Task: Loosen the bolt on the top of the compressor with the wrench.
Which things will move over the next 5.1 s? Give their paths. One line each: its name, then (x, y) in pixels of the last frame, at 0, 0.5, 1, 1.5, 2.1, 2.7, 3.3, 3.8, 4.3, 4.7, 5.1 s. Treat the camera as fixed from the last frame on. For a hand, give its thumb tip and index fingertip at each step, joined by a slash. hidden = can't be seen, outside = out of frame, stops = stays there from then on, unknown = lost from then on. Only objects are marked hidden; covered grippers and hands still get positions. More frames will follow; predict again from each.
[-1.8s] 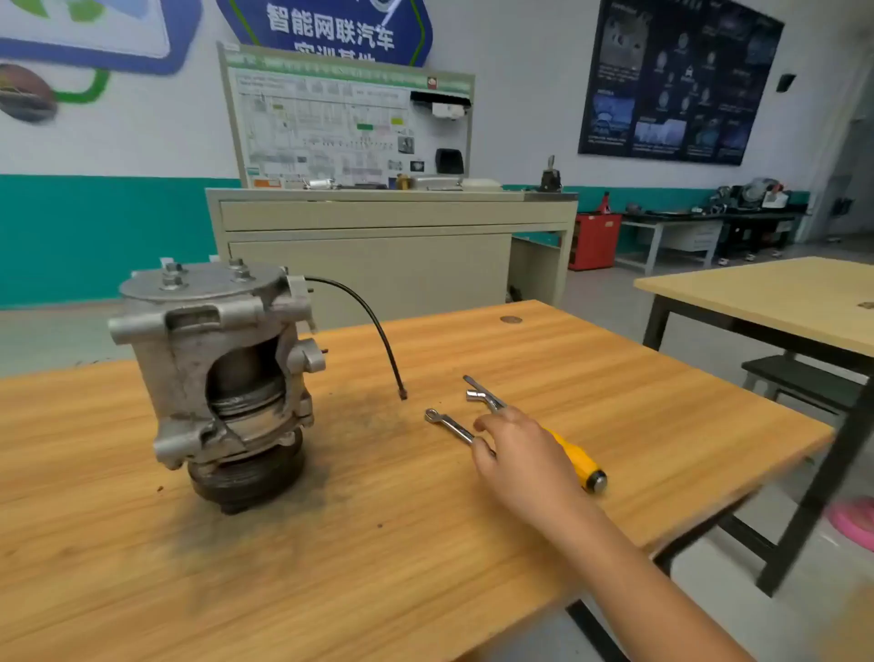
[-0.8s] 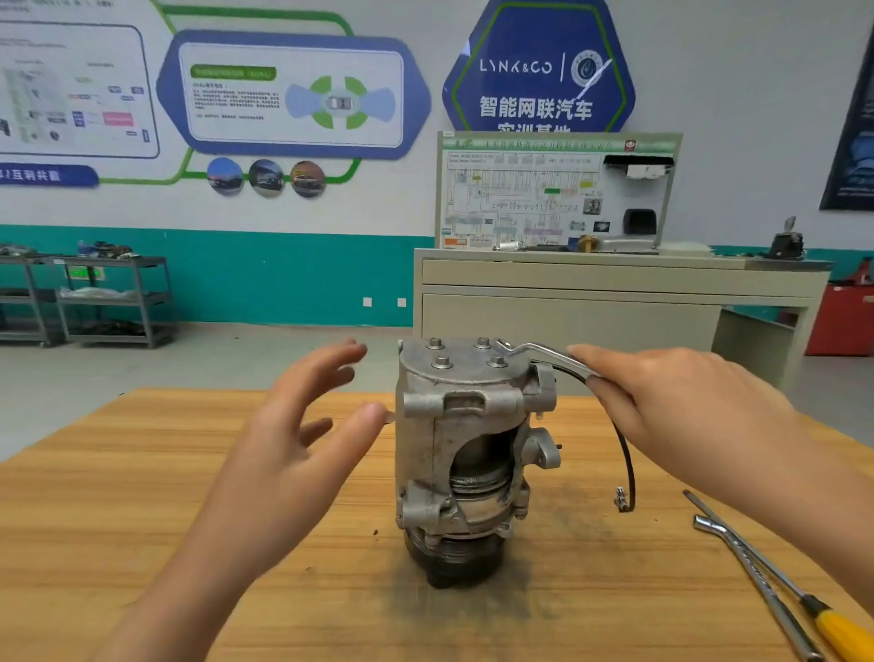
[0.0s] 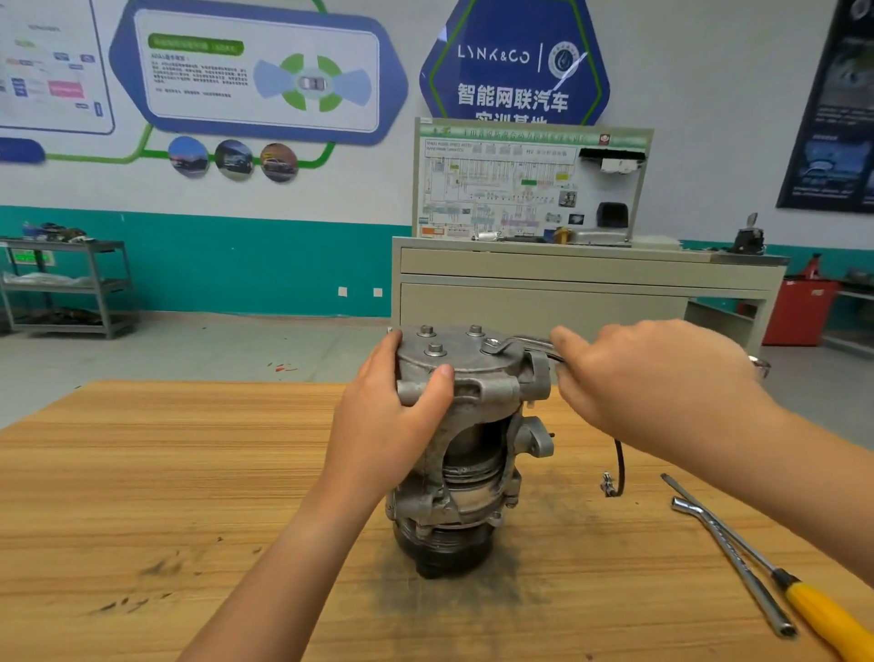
silver offset ring wrench: (574, 355) (500, 311) (569, 338) (562, 328) (565, 345) (505, 312) (576, 344) (568, 335) (566, 349) (490, 306) (570, 335)
left hand: (444, 364)/(402, 319) (421, 356)/(414, 320) (437, 362)/(414, 323) (445, 358)/(440, 342) (446, 365)/(434, 340) stops
right hand: (562, 354)/(561, 340) (494, 303)/(489, 297) (570, 332)/(552, 336) (603, 320)/(551, 318) (590, 341)/(547, 326) (499, 301)/(495, 300) (596, 325)/(542, 305) (597, 327)/(549, 310) (578, 360)/(587, 361) (486, 304)/(472, 293) (558, 331)/(524, 307)

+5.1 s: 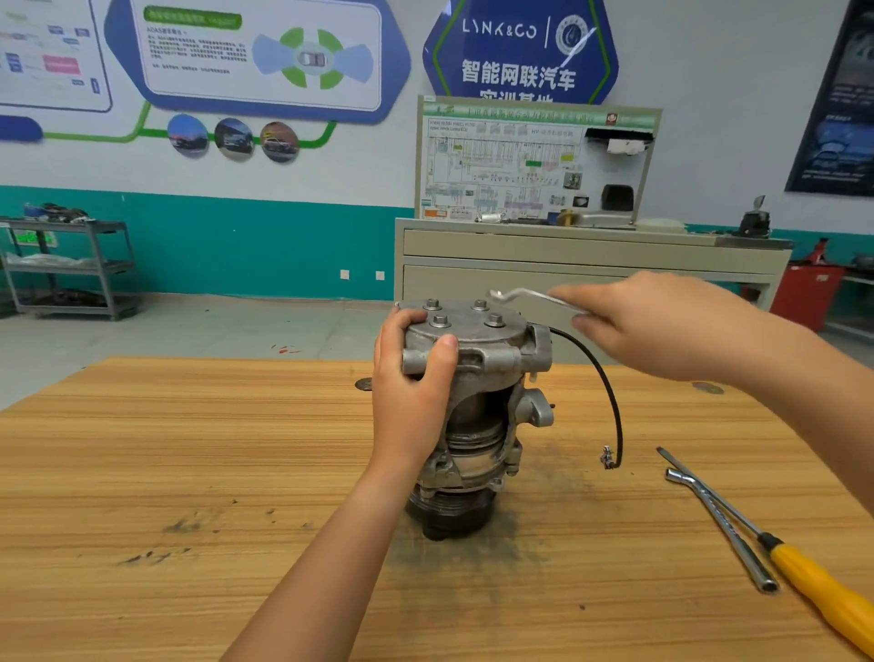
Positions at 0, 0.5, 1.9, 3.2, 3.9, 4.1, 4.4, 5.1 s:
silver offset ring wrench: (571, 306) (564, 316) (568, 306) (584, 323) (578, 308) (503, 288) (580, 196) (561, 306)
right hand: (560, 301)/(526, 279) (578, 301)/(550, 303) (577, 292)/(534, 282) (573, 315)/(537, 285) (571, 314)/(594, 326) (497, 279)/(489, 270) (563, 203)/(556, 214) (595, 291)/(558, 297)

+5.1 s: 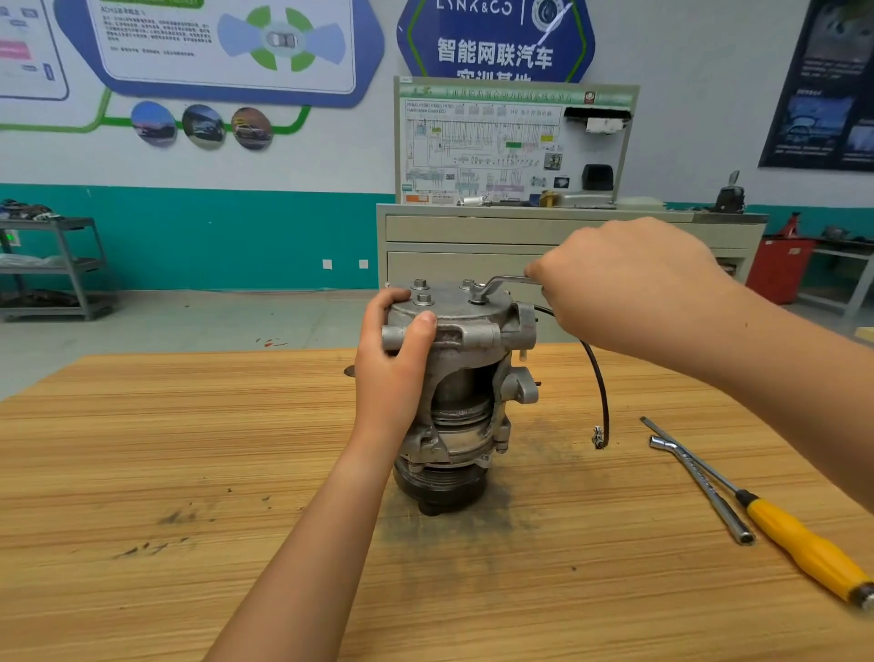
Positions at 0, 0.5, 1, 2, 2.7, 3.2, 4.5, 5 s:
silver offset ring wrench: (546, 281) (542, 283) (545, 284) (550, 285) (550, 309) (561, 295) (542, 252) (546, 292)
right hand: (578, 265)/(543, 272) (582, 276)/(546, 280) (581, 276)/(542, 267) (545, 273)/(528, 279) (560, 318)/(541, 303) (575, 279)/(532, 259) (540, 247)/(501, 227) (572, 295)/(543, 277)

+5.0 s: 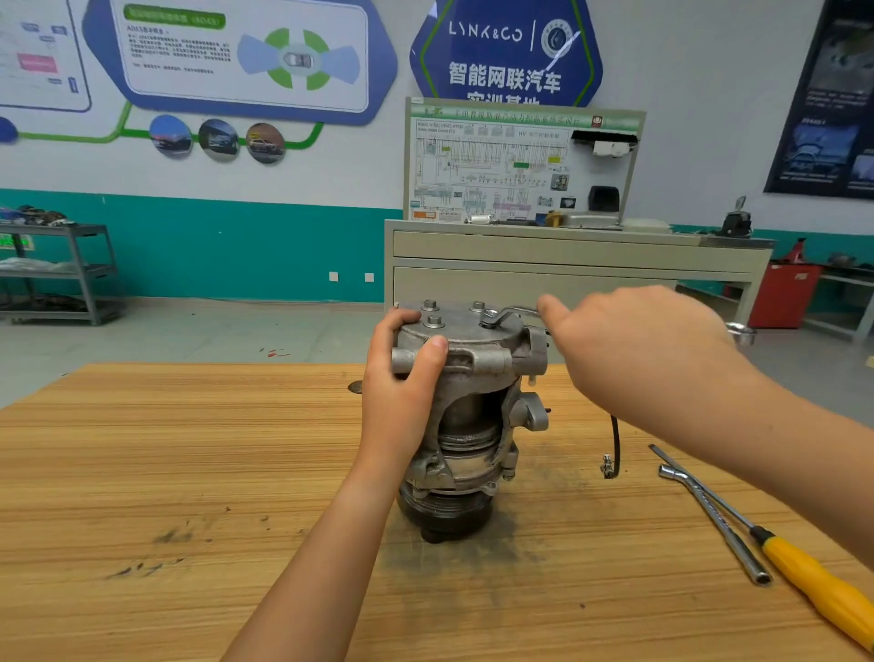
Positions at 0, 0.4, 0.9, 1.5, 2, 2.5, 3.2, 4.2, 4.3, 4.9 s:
silver offset ring wrench: (557, 317) (465, 279) (569, 309) (550, 308) (485, 283) (566, 308) (529, 290) (556, 299) (557, 306) (534, 290)
right hand: (584, 321)/(555, 302) (463, 278)/(438, 271) (557, 302)/(527, 282) (565, 314)/(548, 310) (478, 278)/(464, 270) (556, 301)/(521, 288) (525, 289)/(521, 273) (570, 282)/(537, 277) (573, 289)/(542, 286) (540, 291)/(529, 270)

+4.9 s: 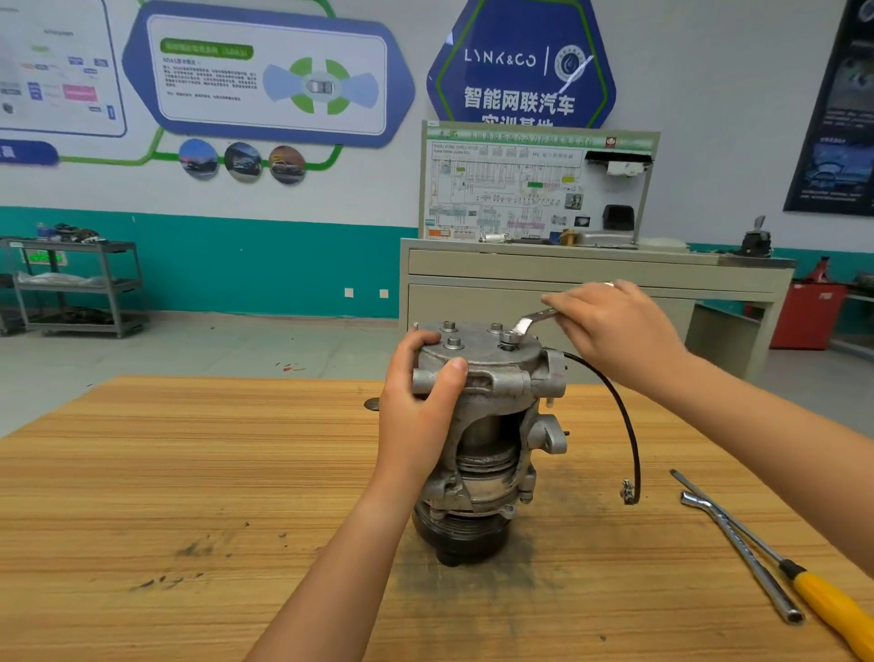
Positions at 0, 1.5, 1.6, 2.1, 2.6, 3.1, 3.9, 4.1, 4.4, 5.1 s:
silver offset ring wrench: (552, 313) (529, 309) (508, 303) (596, 330) (579, 334) (534, 253) (575, 330) (571, 343) (572, 320) (581, 322)
right hand: (558, 314)/(546, 293) (526, 301)/(516, 294) (502, 296)/(492, 293) (606, 323)/(568, 302) (591, 347)/(603, 339) (521, 248)/(517, 246) (599, 332)/(569, 324) (589, 356)/(559, 319) (599, 316)/(586, 332) (582, 331)/(570, 318)

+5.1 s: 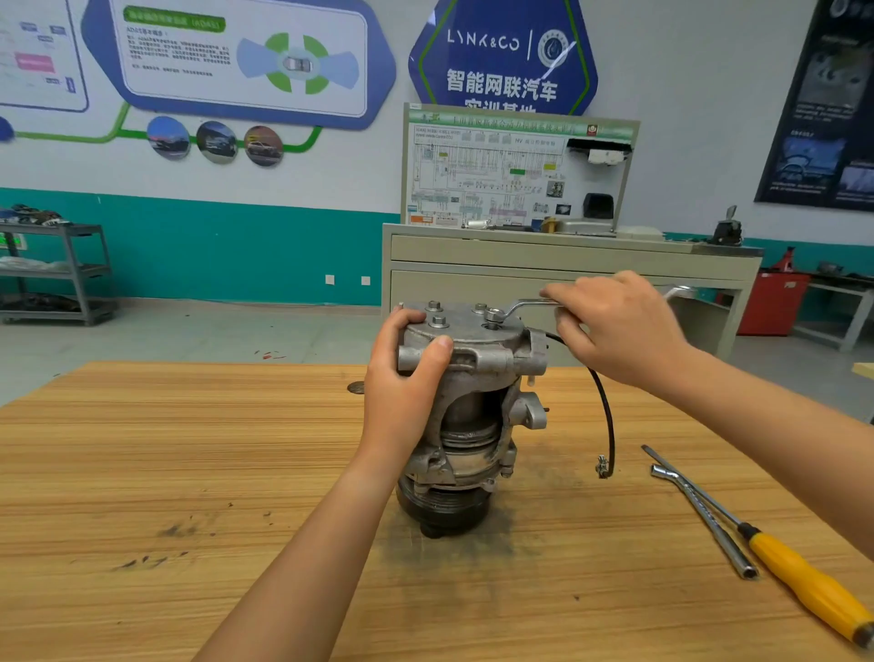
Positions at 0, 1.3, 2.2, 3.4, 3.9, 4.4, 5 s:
silver offset ring wrench: (560, 302) (562, 302) (560, 315) (567, 283) (544, 317) (555, 307) (498, 281)
right hand: (561, 309)/(549, 298) (566, 310)/(562, 299) (575, 302)/(539, 278) (566, 277)/(529, 255) (558, 303)/(516, 295) (603, 304)/(553, 297) (494, 276)/(483, 260)

